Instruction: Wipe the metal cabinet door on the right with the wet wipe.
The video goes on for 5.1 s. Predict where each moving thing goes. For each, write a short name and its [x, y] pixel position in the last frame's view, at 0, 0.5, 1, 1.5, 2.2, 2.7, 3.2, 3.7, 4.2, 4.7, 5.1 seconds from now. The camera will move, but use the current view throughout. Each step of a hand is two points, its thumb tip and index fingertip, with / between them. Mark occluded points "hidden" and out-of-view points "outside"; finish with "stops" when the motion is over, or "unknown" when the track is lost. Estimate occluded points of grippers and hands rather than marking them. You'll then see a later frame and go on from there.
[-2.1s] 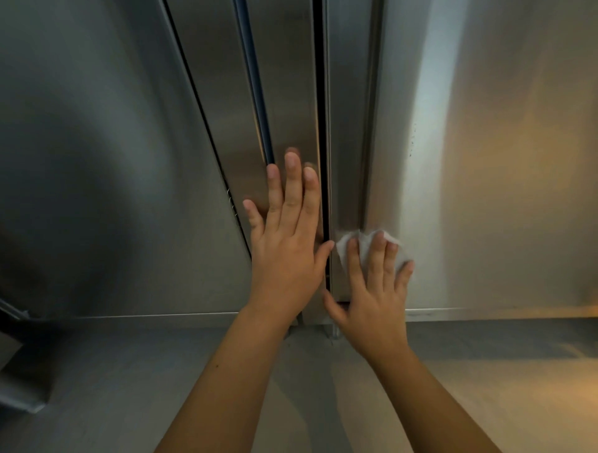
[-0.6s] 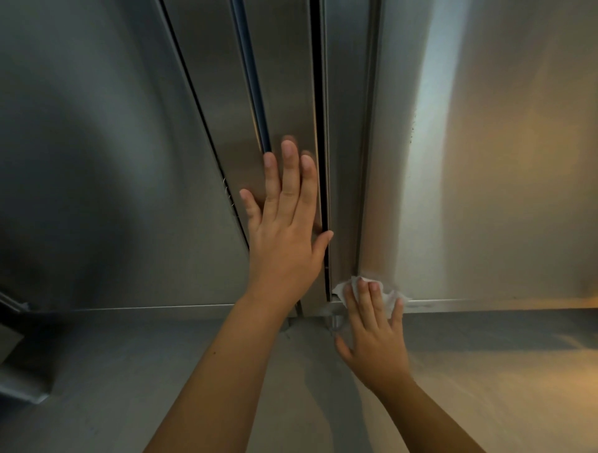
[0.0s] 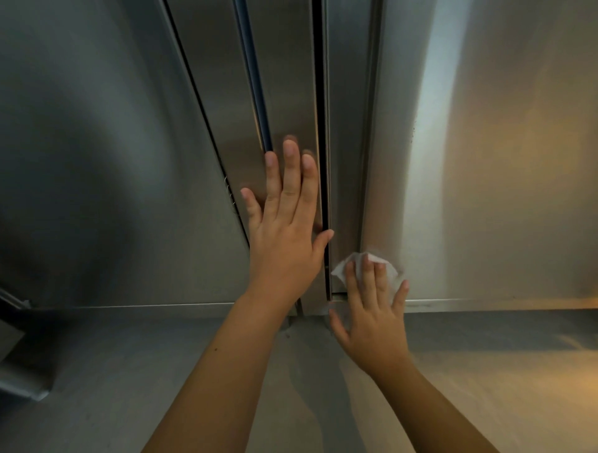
white wet wipe: [364, 269] [369, 259] [355, 245] [346, 250] [325, 289] [334, 284] [325, 295] [326, 282] [336, 259] [319, 280] [319, 309]
left hand: [331, 229]/[291, 153] [328, 225]/[292, 154] [300, 211]/[293, 152] [303, 210]/[294, 150] [303, 211]/[296, 149] [305, 211]/[297, 151] [304, 213]/[298, 151] [305, 212]/[298, 151] [307, 214]/[300, 151] [302, 212]/[300, 150] [299, 214]/[298, 151]
right hand: [332, 308]/[350, 261] [345, 297]/[351, 251] [317, 298]/[338, 236] [303, 300]/[332, 235] [290, 325]/[328, 264] [289, 325]/[322, 268] [289, 328]/[328, 274] [285, 304]/[328, 251] [268, 286]/[324, 241] [264, 297]/[330, 243] [273, 315]/[333, 265]

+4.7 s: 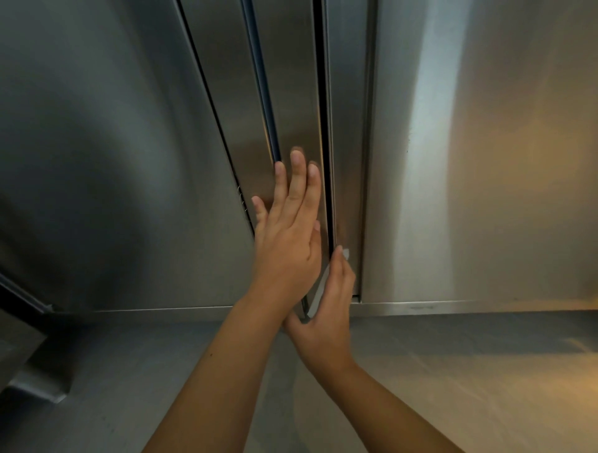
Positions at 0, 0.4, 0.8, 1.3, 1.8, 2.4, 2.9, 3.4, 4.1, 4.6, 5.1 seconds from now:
white wet wipe: [325, 280] [325, 308] [327, 322] [325, 321] [328, 295] [343, 187] outside hidden hidden hidden hidden
left hand: [308, 218]/[306, 161] [306, 219]/[304, 162] [307, 218]/[306, 161] [309, 219]/[307, 159] [308, 218]/[308, 160] [295, 178]/[301, 118] outside unknown
right hand: [274, 297]/[334, 246] [282, 315]/[338, 267] [292, 334]/[341, 283] [294, 336]/[338, 284] [297, 325]/[325, 269] [303, 233]/[331, 170] [275, 101]/outside unknown

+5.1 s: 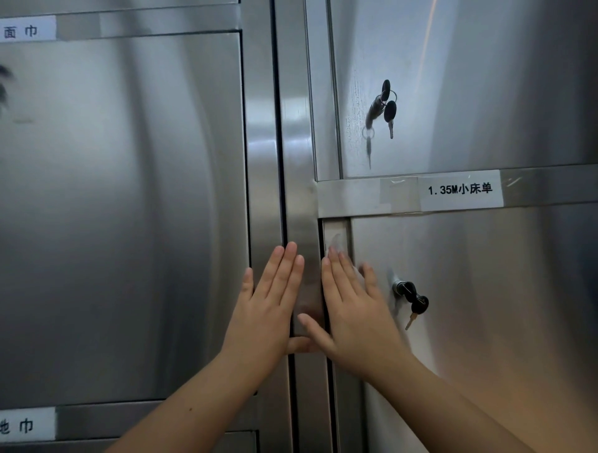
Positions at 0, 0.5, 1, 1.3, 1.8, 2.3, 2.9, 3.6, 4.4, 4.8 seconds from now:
white wet wipe: [341, 252] [338, 235] [340, 240] [332, 228] [342, 267] [340, 299] [344, 328] [346, 348] [351, 416] [352, 435]
left hand: [312, 352]/[294, 269] [324, 338]/[294, 248] [323, 338]/[296, 251] [323, 340]/[293, 254] [319, 343]/[294, 253] [313, 392]/[293, 288] [313, 407]/[291, 301] [317, 431]/[291, 325] outside/[303, 405] outside/[302, 437]
right hand: [305, 312]/[330, 272] [294, 297]/[327, 231] [294, 299]/[325, 232] [299, 282]/[323, 219] [302, 323]/[325, 255] [303, 358]/[329, 295] [307, 388]/[330, 324] [308, 411]/[332, 346] outside/[338, 418] outside/[341, 436]

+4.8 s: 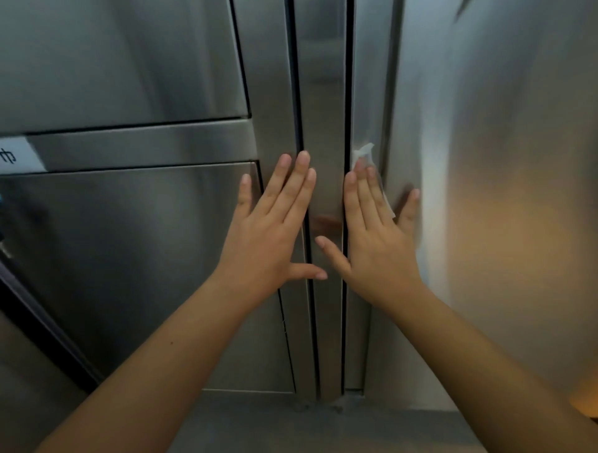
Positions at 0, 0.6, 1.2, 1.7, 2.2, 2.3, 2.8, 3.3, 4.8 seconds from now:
white wet wipe: [368, 168] [364, 217] [361, 275] [359, 302] [357, 330] [357, 334] [354, 359] [353, 384] [346, 361]
left hand: [326, 273]/[309, 169] [335, 319]/[314, 223] [337, 354]/[320, 270] [336, 387]/[322, 303] [335, 404]/[321, 325] [334, 410]/[321, 329] [344, 413]/[320, 338] [343, 420]/[321, 340] [328, 365]/[324, 311]
right hand: [321, 230]/[355, 173] [324, 268]/[353, 218] [326, 321]/[350, 277] [330, 343]/[348, 303] [332, 370]/[347, 331] [333, 375]/[347, 335] [330, 399]/[344, 359] [336, 423]/[344, 385] [352, 391]/[347, 370]

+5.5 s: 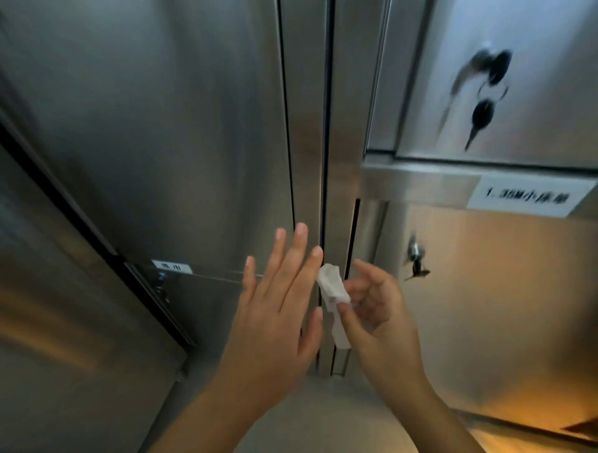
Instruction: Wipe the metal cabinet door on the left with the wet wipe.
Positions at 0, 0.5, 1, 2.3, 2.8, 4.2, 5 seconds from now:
white wet wipe: [335, 299] [414, 125] [190, 40] outside hidden hidden hidden
left hand: [316, 305]/[316, 243] [300, 158]/outside outside outside unknown
right hand: [337, 302]/[345, 269] [396, 132]/outside [206, 42]/outside unknown

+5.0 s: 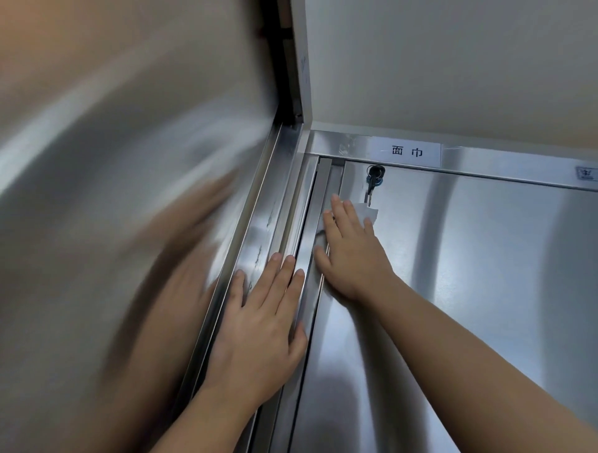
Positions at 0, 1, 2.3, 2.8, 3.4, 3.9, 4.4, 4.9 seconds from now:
white wet wipe: [358, 216] [356, 187] [353, 177] [353, 198] [353, 220] [349, 237] [347, 256] [343, 278]
right hand: [316, 239]/[325, 202] [317, 197]/[339, 165] [314, 189]/[337, 166] [310, 212]/[332, 187] [303, 241]/[325, 211] [302, 264]/[319, 230] [295, 292]/[320, 264] [297, 315]/[319, 289]

